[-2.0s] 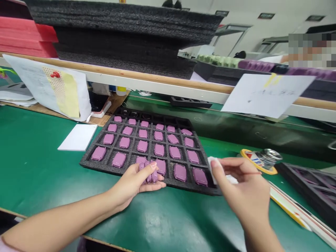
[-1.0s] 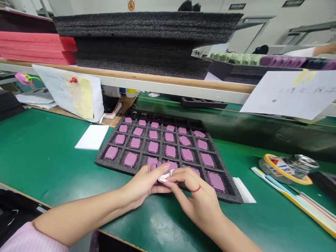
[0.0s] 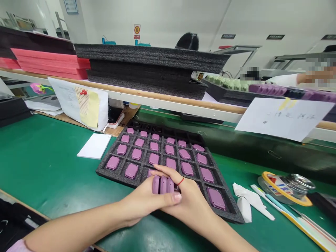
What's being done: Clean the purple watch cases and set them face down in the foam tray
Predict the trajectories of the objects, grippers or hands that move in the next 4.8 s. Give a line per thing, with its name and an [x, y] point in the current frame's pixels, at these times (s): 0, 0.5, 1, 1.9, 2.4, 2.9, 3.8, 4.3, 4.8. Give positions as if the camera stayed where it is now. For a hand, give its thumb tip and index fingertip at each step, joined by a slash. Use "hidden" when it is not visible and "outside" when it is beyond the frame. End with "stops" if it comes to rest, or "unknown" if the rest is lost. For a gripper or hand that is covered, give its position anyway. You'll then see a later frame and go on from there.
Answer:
stack of purple watch cases: [163, 185] [170, 194] [171, 201] [176, 195] [176, 194] [169, 192] stops
left hand: [184, 193]/[179, 183] [194, 218]/[190, 196] [191, 220]/[185, 193] [193, 219]/[184, 182] [184, 198]/[181, 188] [183, 201]/[179, 184] [186, 216]/[177, 185] [185, 214]/[175, 185] [188, 219]/[175, 187]
right hand: [156, 200]/[151, 167] [162, 202]/[158, 177] [200, 197]/[179, 162] [164, 205]/[183, 153] [162, 201]/[180, 156] [159, 198]/[169, 161] [228, 188]/[237, 197] unknown

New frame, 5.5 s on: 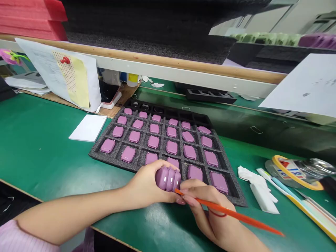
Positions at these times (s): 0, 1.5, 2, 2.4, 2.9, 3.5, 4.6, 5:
orange plastic pick: [229, 213] [224, 205] [226, 194] [215, 193] [217, 212] [222, 211] [218, 214] [218, 210]
right hand: [188, 192]/[183, 194] [187, 192]/[185, 197] [194, 185]/[190, 190] [180, 188]/[175, 187] [175, 192]/[172, 195] [176, 192]/[174, 197] [173, 193]/[173, 200] [174, 193]/[173, 200]

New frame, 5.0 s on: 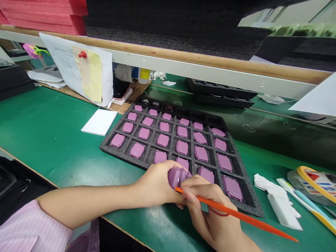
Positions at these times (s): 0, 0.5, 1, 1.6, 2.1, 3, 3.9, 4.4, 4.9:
stack of purple watch cases: [178, 178] [178, 178] [179, 180] [176, 177] [177, 179] [178, 181] [173, 178] [170, 179] [177, 178]
white sponge block: [284, 211] [284, 211] [284, 211] [284, 211] [277, 197] [196, 195] [179, 191] [185, 184] [278, 203]
orange plastic pick: [236, 215] [238, 222] [289, 214] [291, 218] stops
left hand: [194, 207]/[187, 177] [194, 207]/[187, 177] [200, 211]/[185, 177] [195, 206]/[183, 171] [196, 212]/[185, 174] [198, 209]/[187, 176] [188, 210]/[185, 178] [191, 208]/[184, 177] [193, 208]/[184, 173]
right hand: [185, 192]/[185, 198] [187, 195]/[187, 201] [223, 180]/[221, 186] [306, 199]/[301, 210] [267, 194]/[265, 186] [200, 186]/[191, 184] [182, 184]/[175, 184] [191, 183]/[185, 180] [281, 194]/[277, 195]

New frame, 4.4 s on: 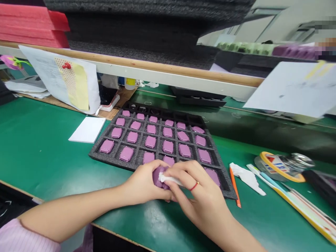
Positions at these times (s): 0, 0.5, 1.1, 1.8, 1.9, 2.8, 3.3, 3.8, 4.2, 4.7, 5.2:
stack of purple watch cases: [159, 177] [164, 176] [159, 176] [164, 178] [163, 177] [169, 182] [174, 192] [181, 192] [181, 194] [176, 196] [173, 198]
white sponge block: [169, 179] [249, 187] [251, 196] stops
white wiping cloth: [248, 178] [248, 178] [169, 174] [175, 172] [168, 184] [195, 202] stops
left hand: [177, 201]/[170, 174] [179, 200]/[170, 170] [179, 202]/[171, 171] [182, 203]/[173, 171] [181, 200]/[174, 171] [191, 214]/[176, 167] [196, 223]/[188, 187] [192, 227]/[193, 191] [192, 196]/[190, 196] [190, 210]/[190, 192] [194, 225]/[190, 190]
right hand: [174, 177]/[168, 175] [250, 178]/[248, 179] [179, 173]/[176, 175] [176, 171]/[174, 173] [175, 180]/[172, 182] [171, 199]/[174, 155] [160, 195]/[167, 159] [162, 199]/[178, 149] [163, 197]/[180, 152] [161, 198]/[173, 159] [213, 184]/[191, 148]

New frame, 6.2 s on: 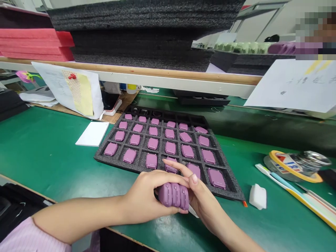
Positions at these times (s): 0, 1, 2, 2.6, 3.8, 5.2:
stack of purple watch cases: [174, 196] [172, 189] [177, 192] [171, 191] [171, 189] [172, 188]
left hand: [191, 215]/[191, 186] [193, 215]/[193, 179] [196, 238]/[192, 194] [196, 218]/[188, 191] [192, 209]/[191, 184] [191, 210]/[186, 181]
right hand: [187, 171]/[165, 162] [162, 201]/[173, 154] [165, 202]/[177, 159] [165, 200]/[174, 162] [172, 184]/[165, 170] [184, 185]/[165, 163]

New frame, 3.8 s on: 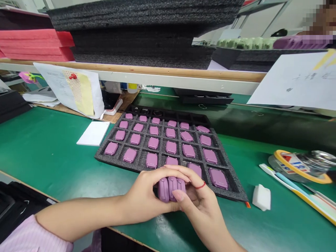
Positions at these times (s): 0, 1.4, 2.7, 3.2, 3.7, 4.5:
stack of purple watch cases: [171, 189] [171, 187] [162, 173] [165, 176] [167, 178] [167, 178]
orange plastic pick: [247, 204] [247, 204] outside outside [229, 192] [222, 188]
left hand: [192, 209]/[191, 184] [191, 210]/[187, 181] [175, 184]/[174, 169] [178, 188]/[177, 174] [179, 192]/[178, 174] [179, 191]/[179, 175]
right hand: [172, 184]/[165, 170] [184, 185]/[165, 163] [322, 147]/[306, 147] [330, 129]/[319, 139] [195, 183]/[191, 190] [189, 179]/[187, 186]

